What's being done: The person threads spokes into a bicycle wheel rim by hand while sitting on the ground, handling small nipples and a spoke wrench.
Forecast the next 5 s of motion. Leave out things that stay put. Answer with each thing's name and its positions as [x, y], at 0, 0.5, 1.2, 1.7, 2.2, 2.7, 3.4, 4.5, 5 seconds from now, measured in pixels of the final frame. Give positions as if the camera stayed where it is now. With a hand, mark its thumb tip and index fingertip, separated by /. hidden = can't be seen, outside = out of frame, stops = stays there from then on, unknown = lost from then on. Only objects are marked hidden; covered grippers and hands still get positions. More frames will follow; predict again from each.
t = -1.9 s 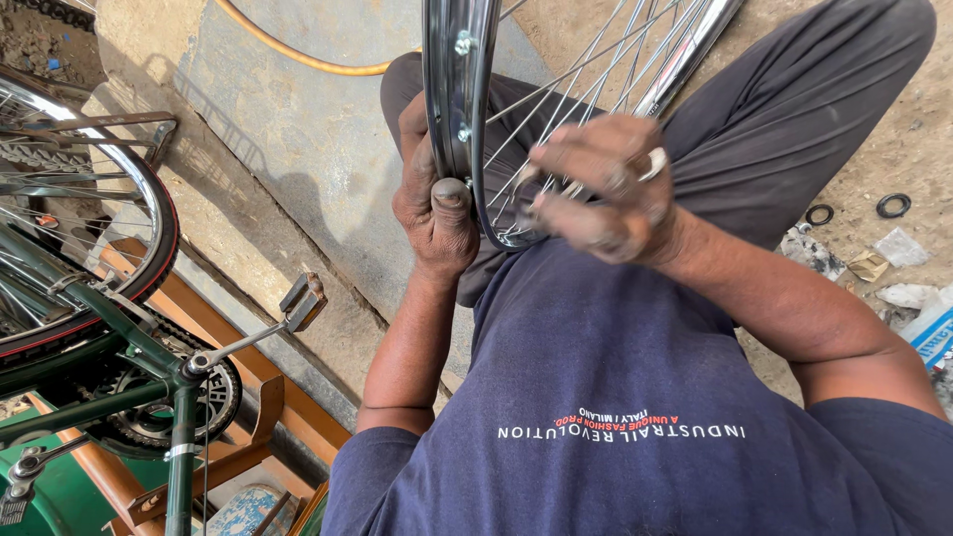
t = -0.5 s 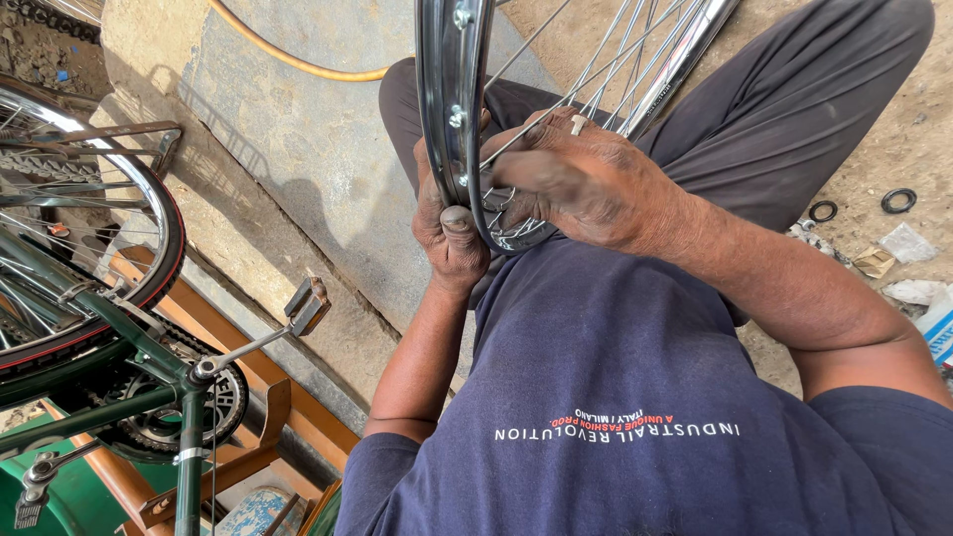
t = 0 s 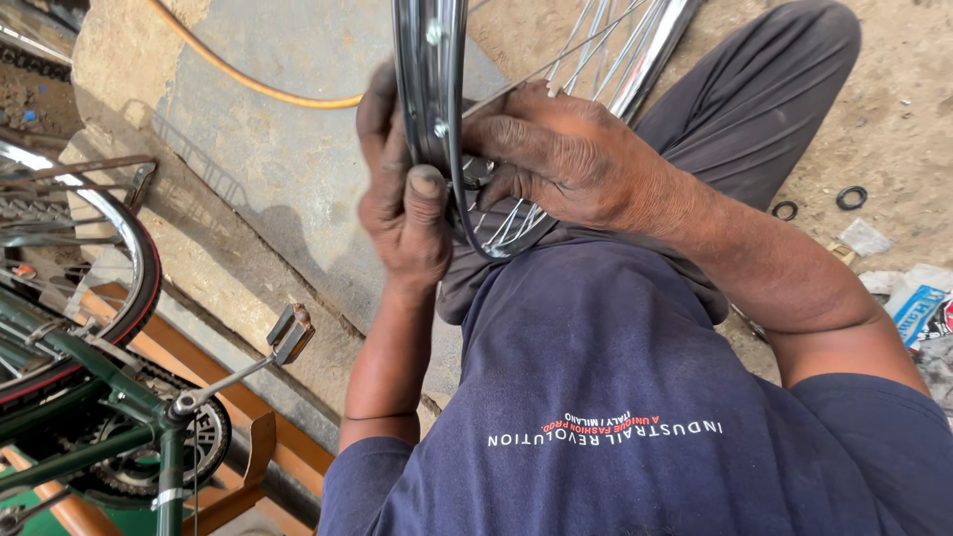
chrome spoked bicycle wheel rim: [433, 97] [452, 88] [489, 90] [520, 99] [500, 112] [481, 116] [468, 117] [407, 118] [394, 121]
small round metal spoke wrench: [476, 174] [483, 182] [553, 160] [573, 162] [573, 167] [552, 159] hidden [459, 193] [450, 195]
left hand: [431, 186]/[420, 107] [438, 184]/[420, 98] [467, 138]/[507, 74] [510, 140]/[548, 105] [497, 125]/[533, 96] [483, 135]/[521, 105] [484, 118]/[526, 99] [426, 197]/[413, 128] [414, 206]/[387, 135]
right hand: [486, 184]/[444, 124] [466, 172]/[454, 121] [483, 164]/[493, 143] [500, 159]/[507, 142] [482, 170]/[495, 156] [482, 185]/[478, 154] [466, 165]/[465, 143] [469, 188]/[446, 166] [477, 229]/[465, 198]

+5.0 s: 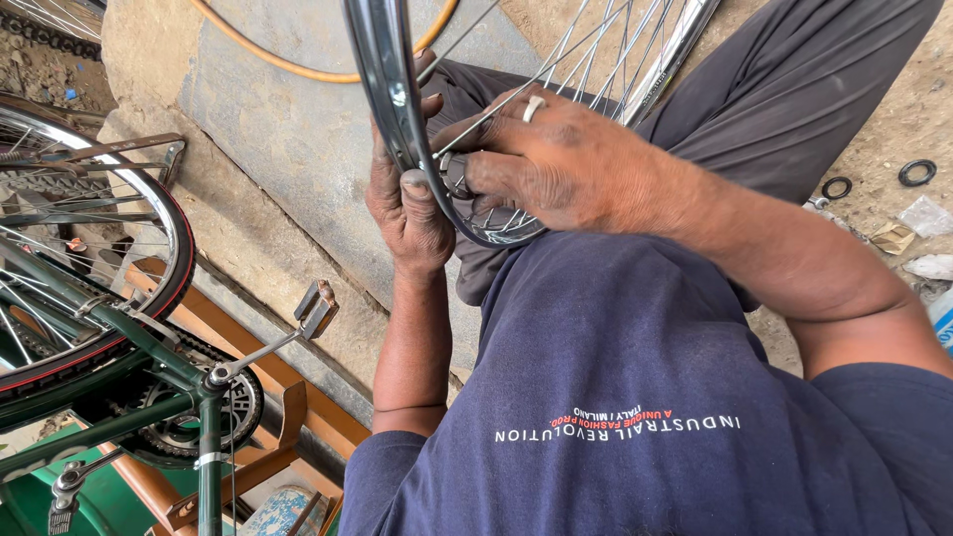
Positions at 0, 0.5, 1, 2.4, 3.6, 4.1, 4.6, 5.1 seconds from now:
chrome spoked bicycle wheel rim: [399, 97] [417, 99] [407, 98] [416, 93] [449, 90] [456, 89] [461, 91] [438, 91]
small round metal spoke wrench: [459, 176] [471, 199] hidden [466, 187] [488, 170] [493, 175] [500, 171] [486, 174]
left hand: [421, 188]/[393, 112] [439, 191]/[429, 121] [436, 195]/[425, 130] [439, 194]/[420, 131] [450, 196]/[453, 131] [453, 201]/[462, 127] [457, 200]/[463, 133] [433, 155]/[429, 76]
right hand: [486, 212]/[473, 179] [489, 226]/[445, 179] [496, 195]/[448, 173] [481, 180]/[464, 167] [503, 210]/[493, 172] [501, 202]/[483, 145] [498, 200]/[504, 155] [502, 229]/[500, 174]

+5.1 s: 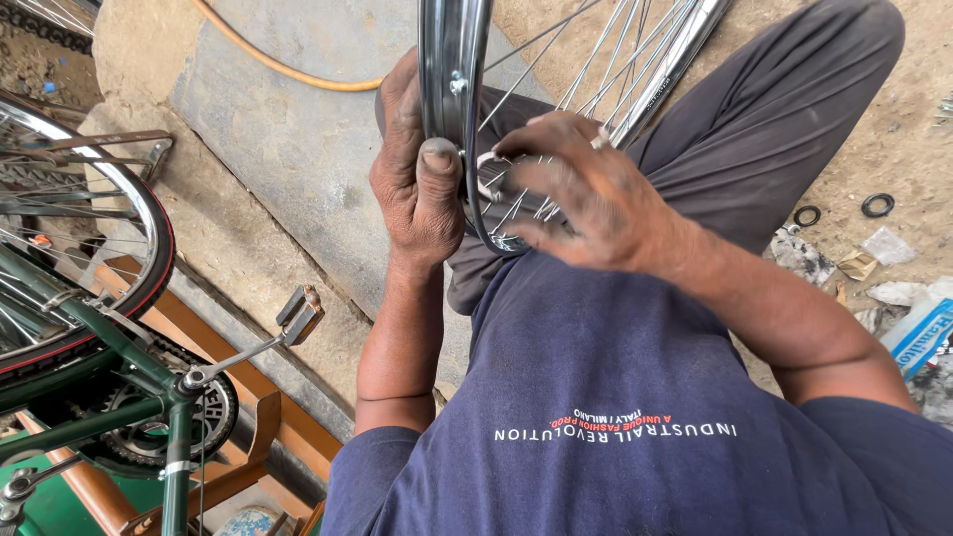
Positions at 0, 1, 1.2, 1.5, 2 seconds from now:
chrome spoked bicycle wheel rim: [453, 92] [435, 95] [447, 94] [429, 96] [440, 96]
small round metal spoke wrench: [493, 176] [478, 160] [477, 160] [477, 160] [486, 158]
left hand: [445, 153]/[444, 77] [437, 197]/[454, 122] stops
right hand: [506, 231]/[507, 176] [495, 195]/[490, 177] [469, 156]/[471, 138] [488, 209]/[487, 169] [491, 204]/[495, 167]

